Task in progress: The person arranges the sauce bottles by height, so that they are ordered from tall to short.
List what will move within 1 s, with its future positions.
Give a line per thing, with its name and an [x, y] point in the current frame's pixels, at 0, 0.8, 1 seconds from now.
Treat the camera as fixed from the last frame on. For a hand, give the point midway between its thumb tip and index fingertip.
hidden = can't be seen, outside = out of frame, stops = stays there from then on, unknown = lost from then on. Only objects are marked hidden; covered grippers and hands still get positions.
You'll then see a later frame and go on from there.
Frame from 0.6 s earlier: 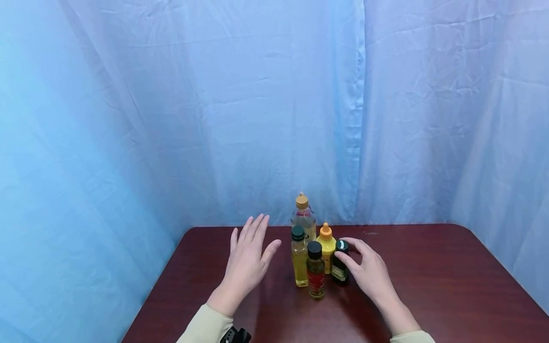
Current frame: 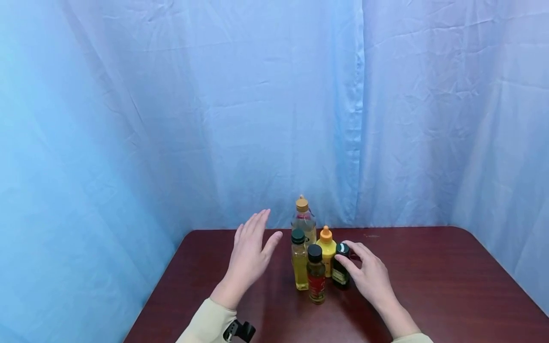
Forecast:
left hand: [280, 221] [295, 206] [298, 203]

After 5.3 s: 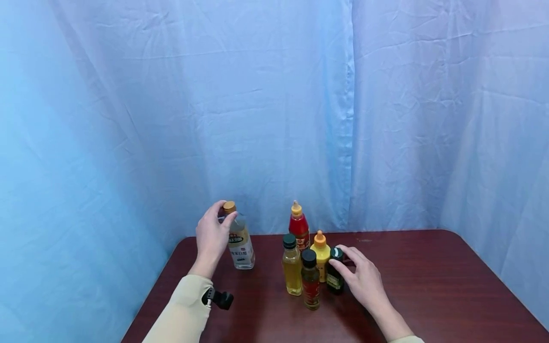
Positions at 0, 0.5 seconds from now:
clear vinegar bottle with tan cap: [238, 239] [224, 241]
left hand: [238, 207] [221, 208]

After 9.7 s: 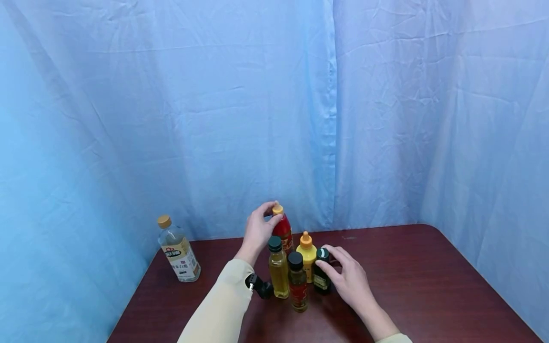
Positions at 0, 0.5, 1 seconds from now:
red sauce squeeze bottle with yellow nozzle: [282, 231] [271, 229] [255, 234]
left hand: [284, 207] [272, 205] [255, 208]

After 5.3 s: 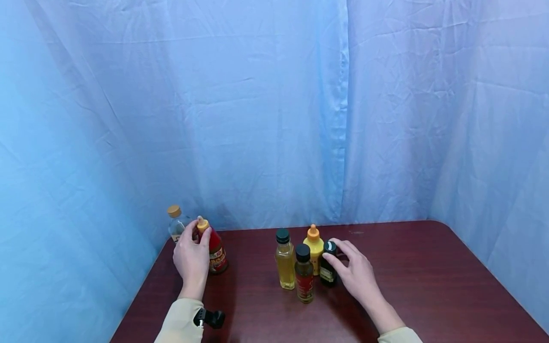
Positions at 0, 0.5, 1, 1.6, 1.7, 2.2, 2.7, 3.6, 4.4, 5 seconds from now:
left hand: [210, 224] [208, 223] [206, 222] [229, 219] [236, 220] [263, 226] [283, 232] [290, 234] stops

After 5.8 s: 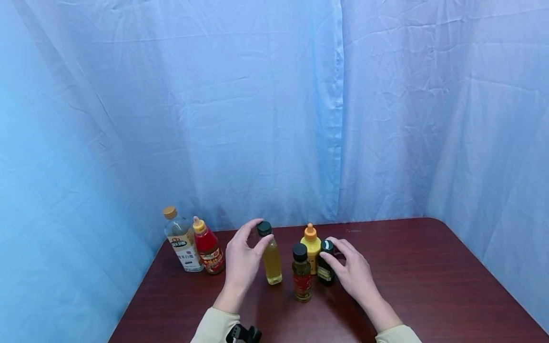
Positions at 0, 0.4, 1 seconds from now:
yellow oil bottle with green cap: [270, 255] [259, 252] [249, 249]
left hand: [273, 227] [262, 225] [249, 222]

